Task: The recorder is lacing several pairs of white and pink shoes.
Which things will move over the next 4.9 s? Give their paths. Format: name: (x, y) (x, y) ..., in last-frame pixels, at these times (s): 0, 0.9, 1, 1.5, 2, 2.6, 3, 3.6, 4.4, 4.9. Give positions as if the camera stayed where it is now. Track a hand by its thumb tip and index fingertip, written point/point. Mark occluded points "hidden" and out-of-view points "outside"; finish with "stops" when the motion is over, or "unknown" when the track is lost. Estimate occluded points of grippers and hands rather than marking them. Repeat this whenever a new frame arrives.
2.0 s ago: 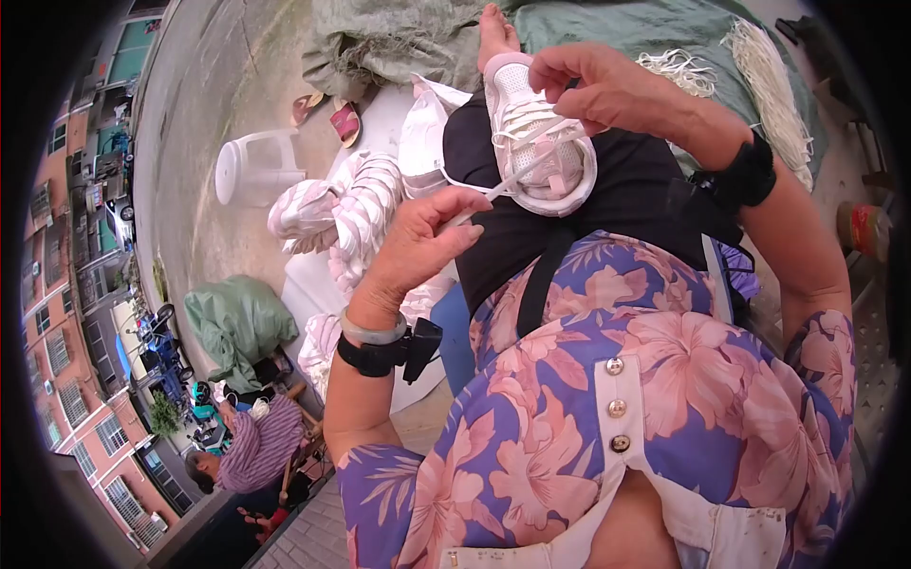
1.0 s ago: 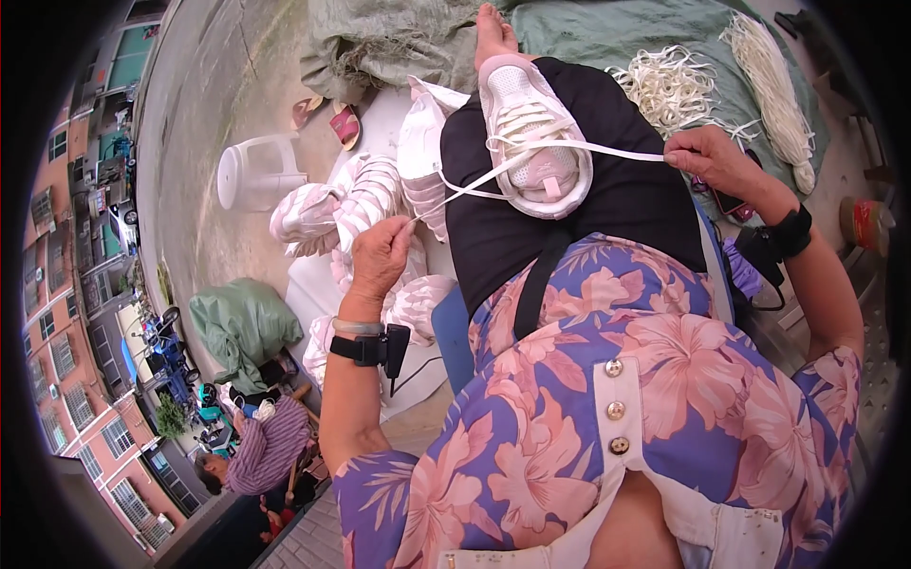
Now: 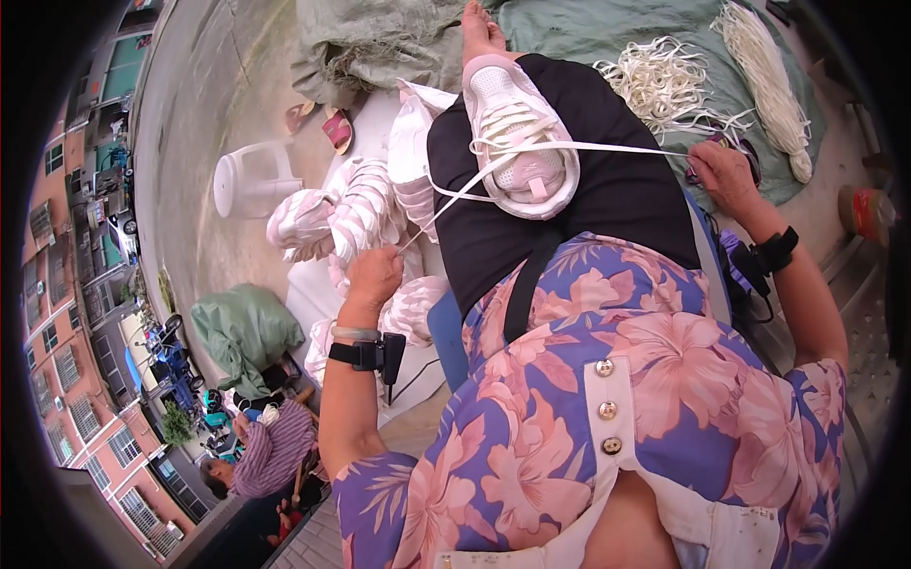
white shoelace: (514, 144) (531, 132) (532, 131) (528, 128) (525, 141) (520, 127) (506, 127) (515, 124) (517, 121) (518, 137)
left hand: (400, 256)/(394, 261) (545, 164)/(555, 172) (549, 159)/(559, 162) (548, 158)/(555, 155) (462, 163)/(479, 157) (485, 166)/(485, 169) (460, 149)/(461, 149) (480, 152)/(478, 148) (492, 149)/(487, 145) (467, 147)/(478, 143)
right hand: (695, 163)/(695, 157) (576, 127)/(572, 125) (576, 123)/(572, 123) (569, 130)/(566, 131) (577, 152)/(590, 167) (525, 180)/(514, 175) (531, 168)/(516, 154) (521, 169)/(520, 176) (516, 166)/(514, 172) (618, 178)/(629, 188)

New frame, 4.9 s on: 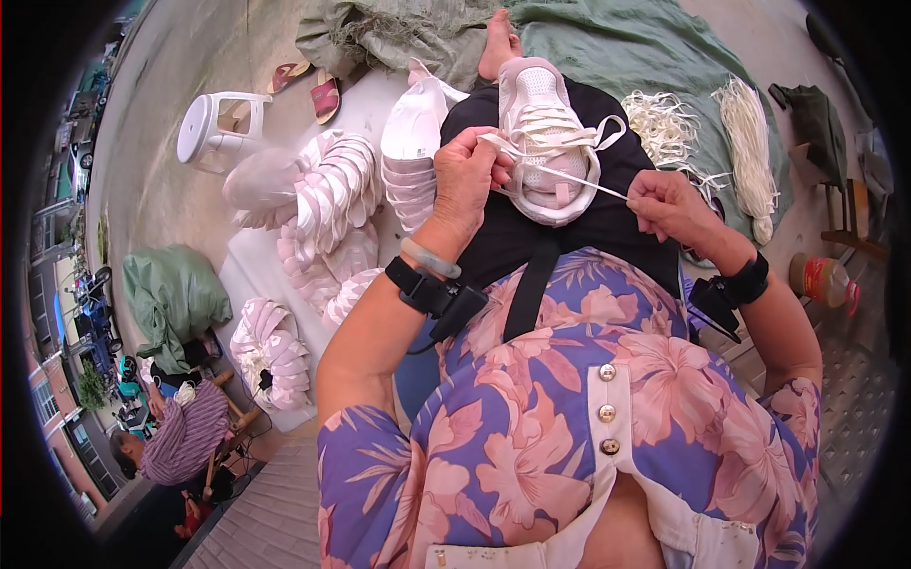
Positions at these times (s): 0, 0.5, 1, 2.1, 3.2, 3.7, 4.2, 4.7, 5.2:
left hand: (493, 136)/(504, 135) (561, 177)/(557, 169) (569, 162)/(574, 171) (490, 129)/(479, 124) (503, 152)/(498, 156) (480, 112)/(467, 117) (459, 129)/(462, 147) (472, 160)/(476, 173) (468, 163)/(472, 173)
right hand: (632, 201)/(638, 213) (601, 170)/(600, 178) (584, 172)/(589, 170) (586, 127)/(590, 118) (585, 140)/(581, 139) (590, 120)/(594, 121) (601, 140)/(600, 141) (588, 143)/(585, 141) (592, 141)/(591, 150)

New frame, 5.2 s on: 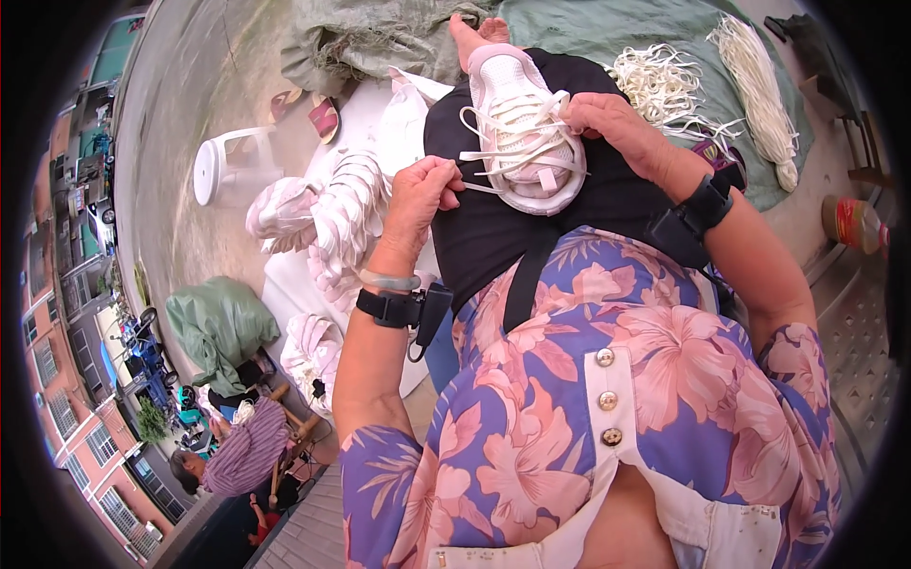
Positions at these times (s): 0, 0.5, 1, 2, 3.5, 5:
white and pink shoe upper: (403, 131) (403, 131) (403, 131) (403, 131) (371, 159) (524, 127)
left hand: (451, 166)/(459, 174) (463, 167)/(466, 169) (492, 172)/(495, 192) (473, 176)/(476, 188) (333, 210)/(329, 218) (568, 204)/(562, 186)
right hand: (567, 119)/(570, 128) (595, 134)/(576, 119) (592, 120)/(580, 116) (613, 112)/(603, 111) (573, 156)/(567, 122) (582, 137)/(569, 123)

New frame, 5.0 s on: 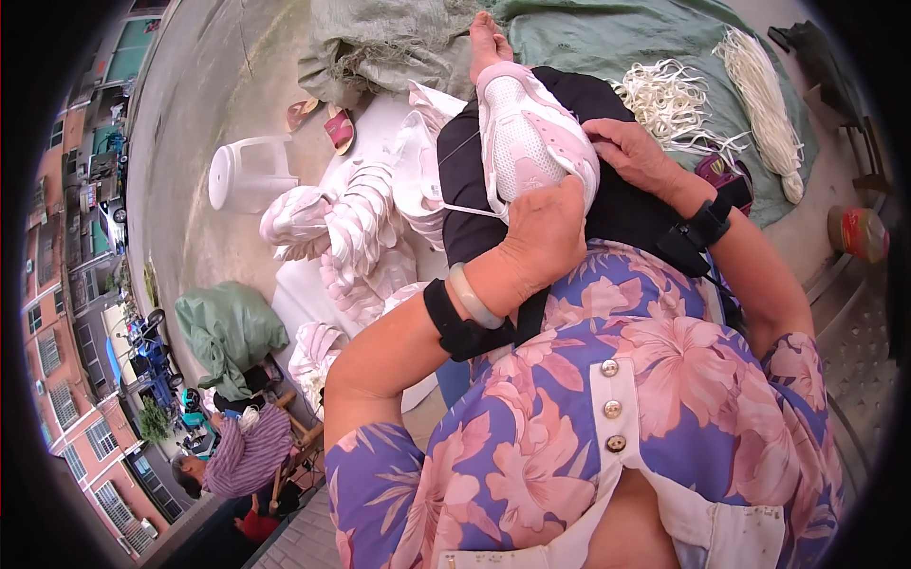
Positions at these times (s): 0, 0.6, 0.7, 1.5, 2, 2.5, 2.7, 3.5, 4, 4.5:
white and pink shoe upper: (535, 142) (529, 139) (530, 145) (526, 139) (536, 136) (530, 140) (532, 139) (540, 143) (539, 144) (522, 159)
left hand: (577, 217)/(571, 200) (576, 204)/(580, 191) (518, 144)/(526, 125) (491, 61)/(487, 67) (459, 115)/(458, 118) (517, 187)/(490, 161) (523, 164)/(492, 150) (543, 170)/(496, 145) (493, 174)/(485, 160) (492, 196)/(474, 175)
right hand: (591, 153)/(578, 139) (579, 184)/(578, 138) (577, 184)/(575, 135) (578, 182)/(567, 142) (587, 183)/(583, 147) (589, 172)/(588, 144) (586, 161)/(582, 138) (585, 165)/(579, 143) (646, 106)/(645, 110) (626, 127)/(619, 126)

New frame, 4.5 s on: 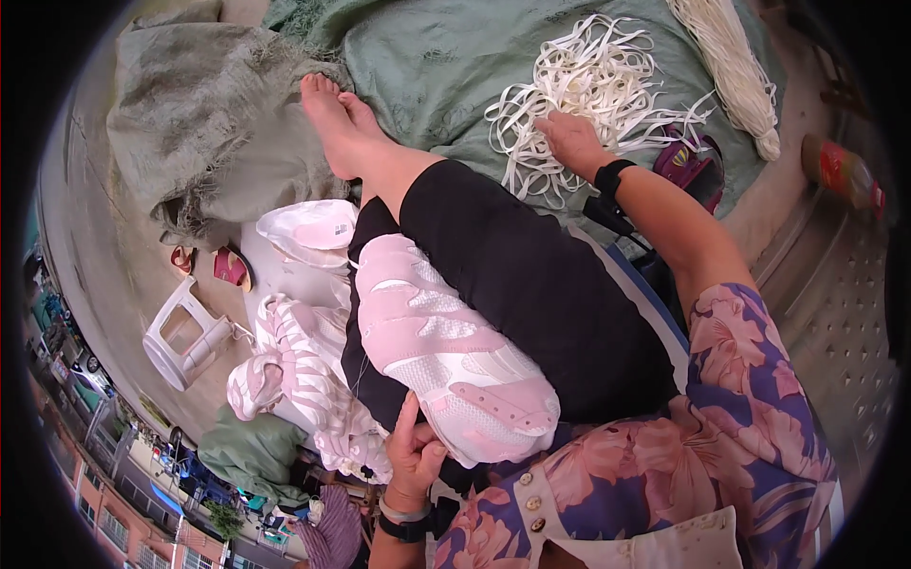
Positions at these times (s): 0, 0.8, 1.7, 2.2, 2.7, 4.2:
white and pink shoe upper: (448, 356) (473, 387) (460, 432) (460, 432) (462, 427) (465, 389)
white shoelace: hidden (663, 265) outside (511, 456) (454, 394) (438, 358)
left hand: (441, 442)/(405, 388) (442, 414)/(422, 397) (516, 559)/(525, 537) (515, 461)/(510, 456) (443, 418)/(434, 417) (440, 366)/(425, 371)
right hand: (553, 135)/(543, 135) (642, 267)/(652, 261) outside (528, 469)/(518, 448) (494, 381)/(486, 369) (453, 342)/(459, 331)

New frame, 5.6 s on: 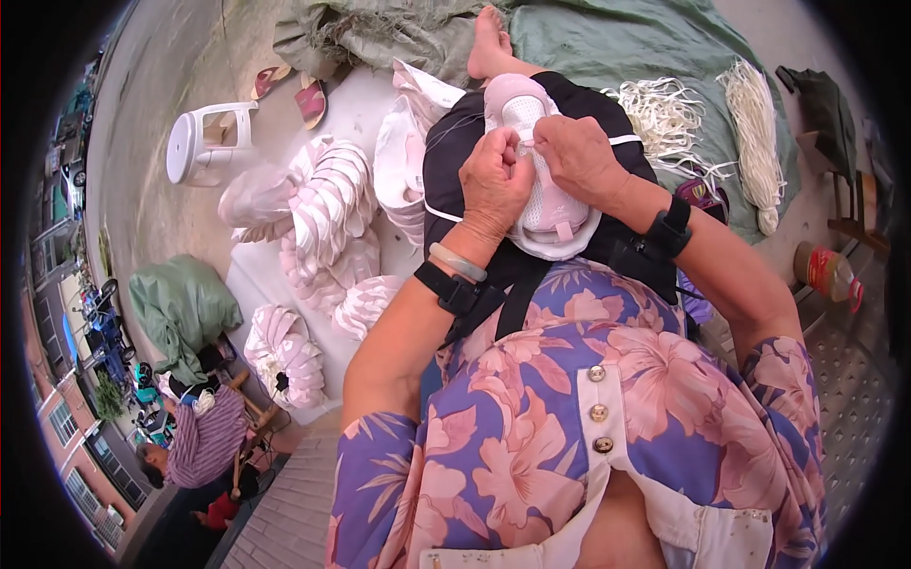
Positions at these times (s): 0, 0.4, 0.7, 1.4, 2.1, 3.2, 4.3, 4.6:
white shoelace: (528, 144) (532, 140) (536, 132) (534, 135) (544, 134) (557, 151) (538, 137) (549, 135)
left hand: (525, 153)/(516, 141) (522, 144)/(519, 136) (524, 127)/(517, 129) (425, 181)/(412, 169) (245, 183)/(245, 180) (104, 286)/(101, 278) (454, 188)/(453, 188) (546, 178)/(547, 167)
right hand: (542, 141)/(545, 141) (542, 139)/(545, 135) (544, 131)/(548, 128) (592, 141)/(587, 133) (719, 140)/(720, 136) (824, 102)/(821, 90) (613, 131)/(614, 142) (564, 128)/(561, 131)

